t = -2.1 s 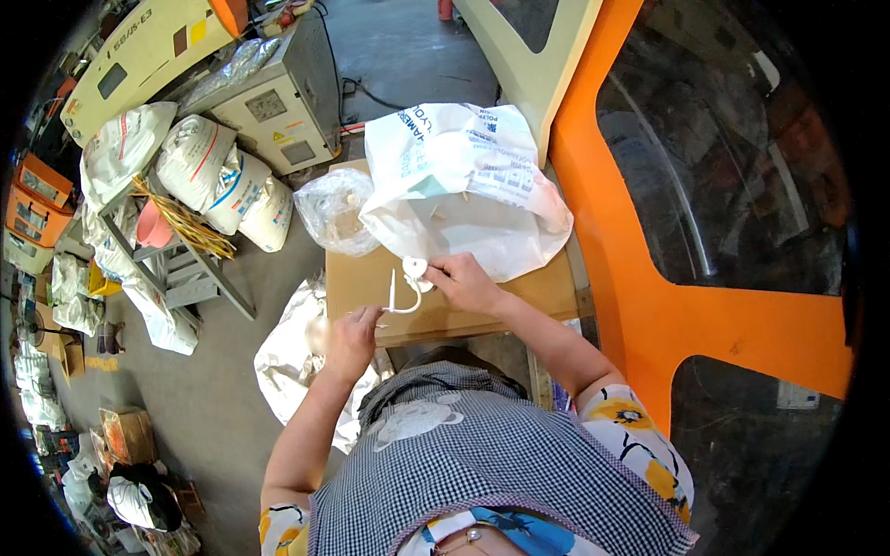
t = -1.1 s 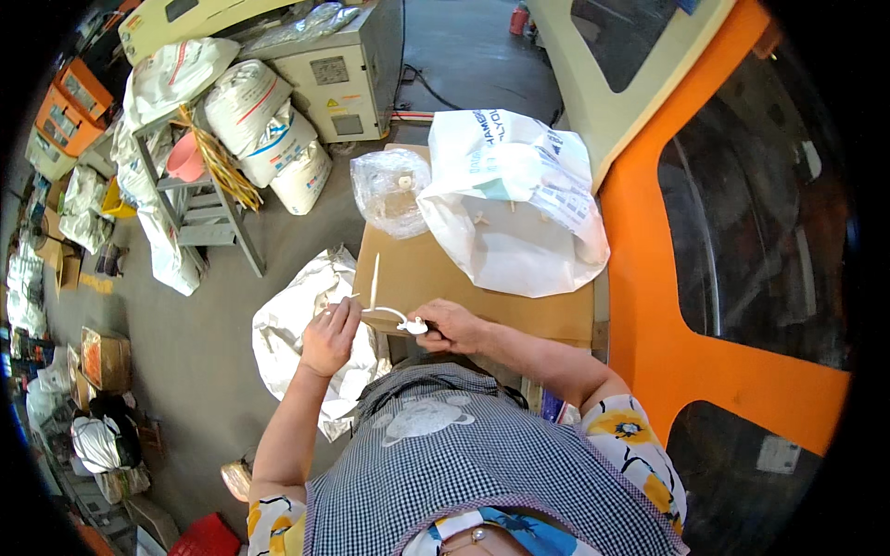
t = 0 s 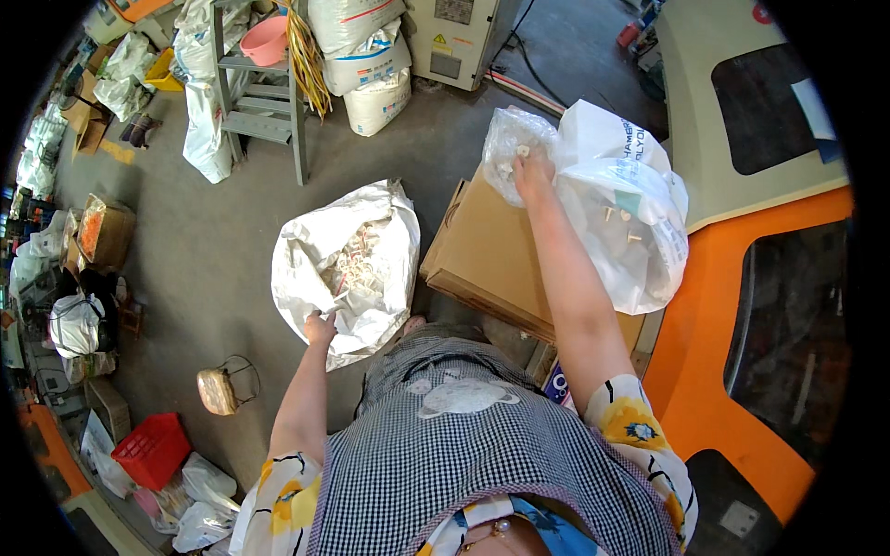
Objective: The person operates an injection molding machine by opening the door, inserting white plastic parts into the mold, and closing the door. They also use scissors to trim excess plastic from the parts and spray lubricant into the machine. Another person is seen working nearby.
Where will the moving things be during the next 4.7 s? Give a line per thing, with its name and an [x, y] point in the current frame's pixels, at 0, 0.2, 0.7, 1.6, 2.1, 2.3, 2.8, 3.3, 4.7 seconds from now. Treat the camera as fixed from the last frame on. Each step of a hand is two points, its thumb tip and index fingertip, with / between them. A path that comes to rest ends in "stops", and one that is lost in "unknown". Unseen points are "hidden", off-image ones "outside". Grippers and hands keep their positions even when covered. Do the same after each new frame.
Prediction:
orange sliding machine door with windows: [730, 438] [730, 438] [730, 438] [730, 438] [730, 438] [730, 438] [730, 438] [733, 515] [787, 315]
left hand: [335, 314]/[323, 314] [342, 318]/[328, 315] [409, 314]/[397, 287] [477, 393]/[497, 380] [467, 550]/outside outside outside outside [688, 490]/[678, 484]
right hand: [536, 146]/[526, 143] [527, 167]/[517, 163] [482, 289]/[472, 281] [543, 433]/[512, 407] [512, 539]/outside outside/[512, 543] [502, 554]/[512, 543] outside [751, 504]/[750, 500]

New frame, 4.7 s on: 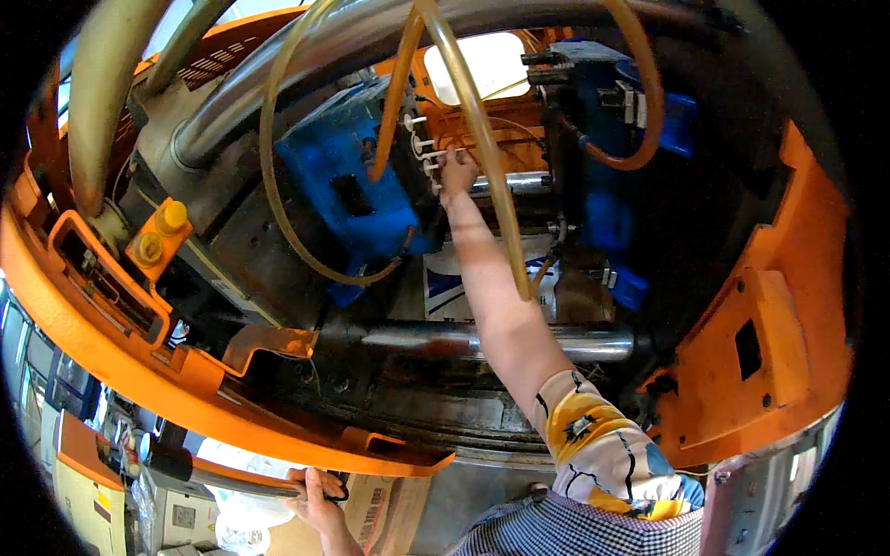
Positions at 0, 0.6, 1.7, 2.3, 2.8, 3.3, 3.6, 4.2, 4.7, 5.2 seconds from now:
orange sliding machine door with windows: [188, 389] [205, 364] [262, 427] stops
white plastic runner with four round parts: [426, 153] [444, 245] outside outside outside outside outside [285, 530] [297, 530] [297, 530]
left hand: [309, 469]/[314, 478] [310, 465]/[308, 469] [332, 533]/[347, 532] [312, 532]/[323, 525] [316, 544]/[321, 536] [319, 546]/[328, 541] [317, 546]/[331, 542] [292, 526]/[296, 526] [364, 518]/[366, 524] [520, 440]/[524, 443]
right hand: [447, 145]/[444, 151] [477, 222]/[473, 227] [365, 518]/[367, 517] [350, 537]/[346, 530] [354, 531]/[336, 526] [332, 533]/[318, 524] [321, 527]/[317, 523] [468, 491]/[477, 487] [573, 405]/[569, 390] [566, 403]/[565, 394]

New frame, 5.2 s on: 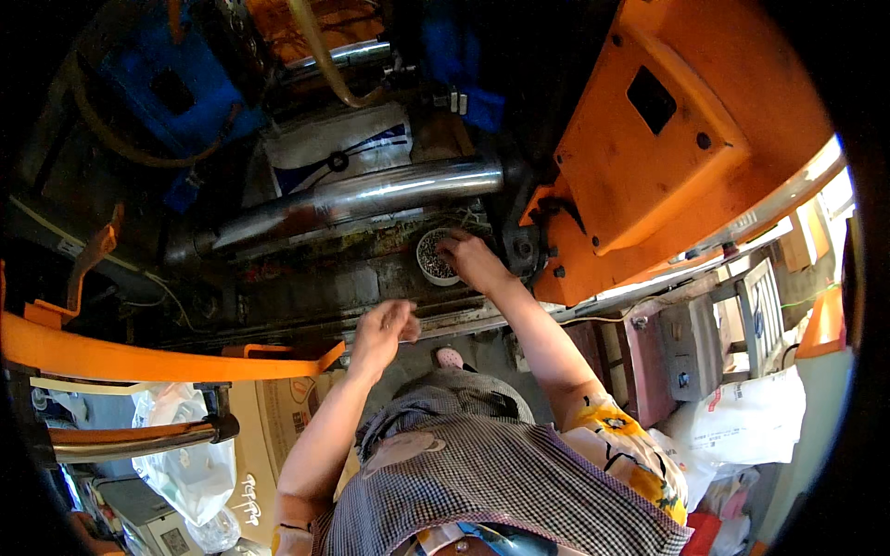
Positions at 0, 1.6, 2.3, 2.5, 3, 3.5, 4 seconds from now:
handful of small metal inserts: [442, 252] [349, 257] [336, 261] [334, 239] [319, 243] [315, 247] [327, 251]
left hand: [406, 304]/[413, 308] [316, 240]/[352, 234] [314, 243]/[338, 233] [317, 232]/[326, 216] [293, 233]/[307, 209] [291, 238]/[307, 219] [305, 240]/[318, 226]
right hand: [445, 256]/[442, 247] [273, 68]/[281, 54] [273, 78]/[280, 57] [290, 80]/[296, 53] [325, 233]/[313, 226] [268, 144]/[267, 143] [260, 48]/[266, 36]

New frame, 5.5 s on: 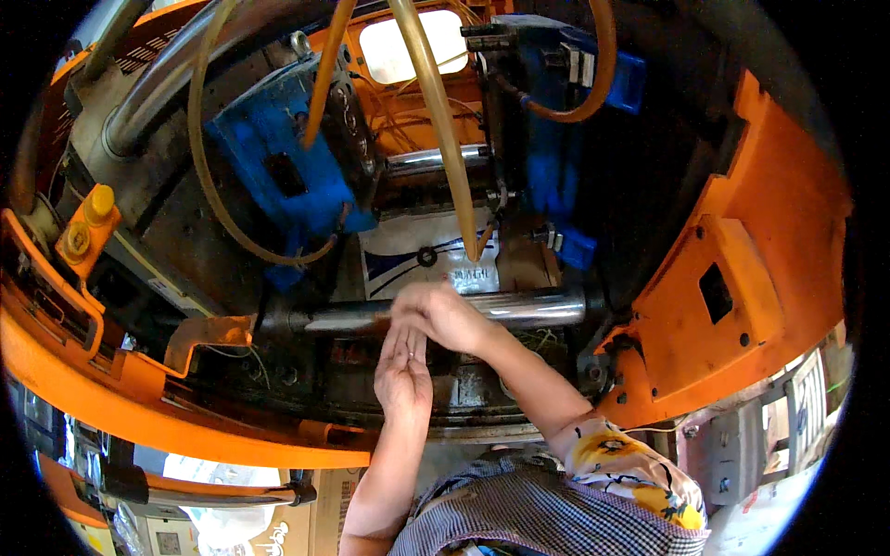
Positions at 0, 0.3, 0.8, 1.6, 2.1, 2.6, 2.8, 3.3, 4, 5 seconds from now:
orange sliding machine door with windows: [146, 414] [146, 414] [146, 414] [146, 414] [146, 414] [146, 414] [146, 414] [146, 414] [146, 414] [117, 389]
handful of small metal inserts: [410, 356] [419, 361] [415, 366] [413, 366] [424, 358] [499, 362] hidden hidden hidden hidden
left hand: [400, 342]/[399, 323] [410, 347]/[408, 325] [406, 352]/[406, 332] [404, 350]/[404, 332] [392, 346]/[409, 326] [495, 356]/[502, 345] [506, 360]/[504, 351] [472, 384]/[476, 372] [307, 537]/[275, 531] [276, 469]/[283, 473]
right hand: [401, 316]/[398, 312] [374, 138]/[372, 134] [359, 121]/[365, 112] [353, 135]/[365, 108] [419, 350]/[410, 338] [515, 343]/[517, 337] [527, 343]/[526, 337] [389, 204]/[387, 198] [349, 99]/[353, 88] [353, 123]/[378, 85]

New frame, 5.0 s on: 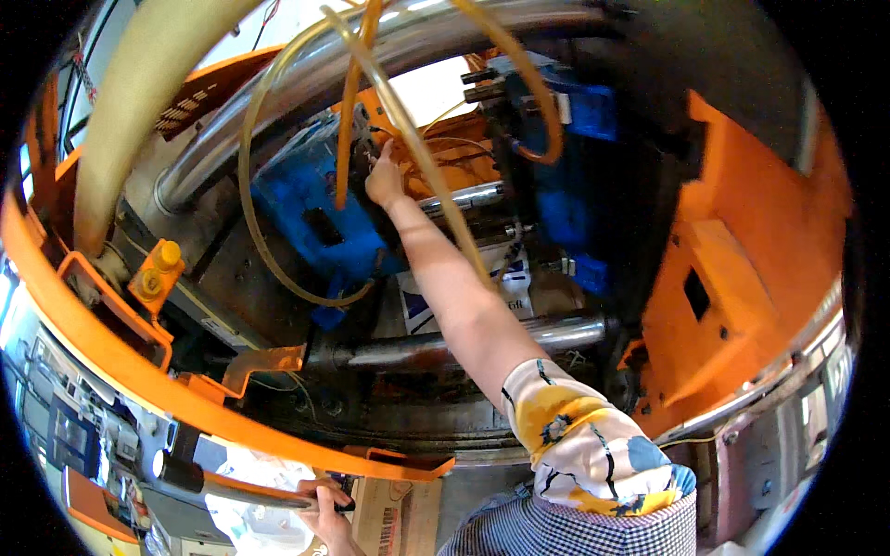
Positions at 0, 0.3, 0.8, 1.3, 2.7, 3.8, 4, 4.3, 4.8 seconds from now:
orange sliding machine door with windows: [181, 403] [174, 342] [345, 316] [473, 320] [414, 387] [434, 353] stops
red-handled scissors: hidden hidden [700, 397] [700, 397] [674, 408] [589, 537] [537, 549] outside outside
left hand: [320, 483]/[325, 487] [338, 480]/[340, 475] [504, 494]/[494, 498] [644, 467]/[631, 480] [656, 461]/[650, 467] outside outside outside outside
right hand: [378, 177]/[395, 140] [407, 358]/[391, 334] [554, 499]/[561, 494] [633, 502]/[640, 501] [673, 381]/[680, 372] [587, 545]/[590, 530] outside/[543, 543] outside outside

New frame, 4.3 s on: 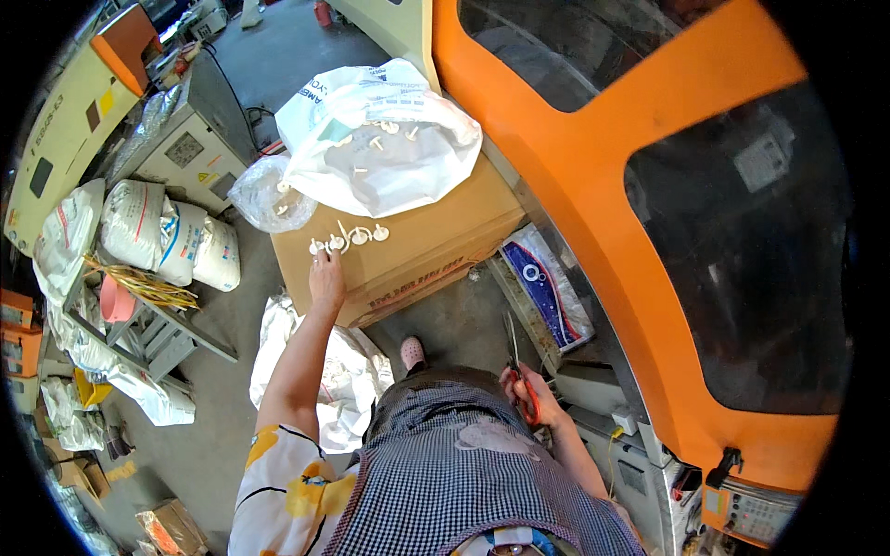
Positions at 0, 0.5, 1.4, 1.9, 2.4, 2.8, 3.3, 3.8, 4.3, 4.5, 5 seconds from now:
white plastic runner with four round parts: [348, 238] [349, 241] [361, 184] [356, 177] [356, 168] [358, 160] [358, 160] [363, 165] [377, 167] [382, 162] [372, 162]
red-handled scissors: [519, 375] [452, 293] [427, 196] [428, 188] [426, 177] [427, 180] [426, 181] [434, 177] [425, 207] [428, 205] [423, 184]
left hand: [338, 269]/[335, 254] [334, 268]/[333, 259] [334, 203]/[334, 209] [335, 190]/[334, 196] [336, 180]/[337, 186] [340, 172]/[340, 177] [341, 168]/[340, 173] [354, 177]/[355, 179] [373, 183]/[373, 184] stops
right hand: [514, 383]/[505, 382] [450, 305]/[449, 314] [428, 213]/[433, 224] [424, 203]/[427, 214] [424, 188]/[428, 207] [421, 195]/[441, 215] [414, 194]/[439, 209] [432, 182]/[430, 224] [428, 212]/[425, 255] [430, 211]/[426, 256] [421, 190]/[423, 236]

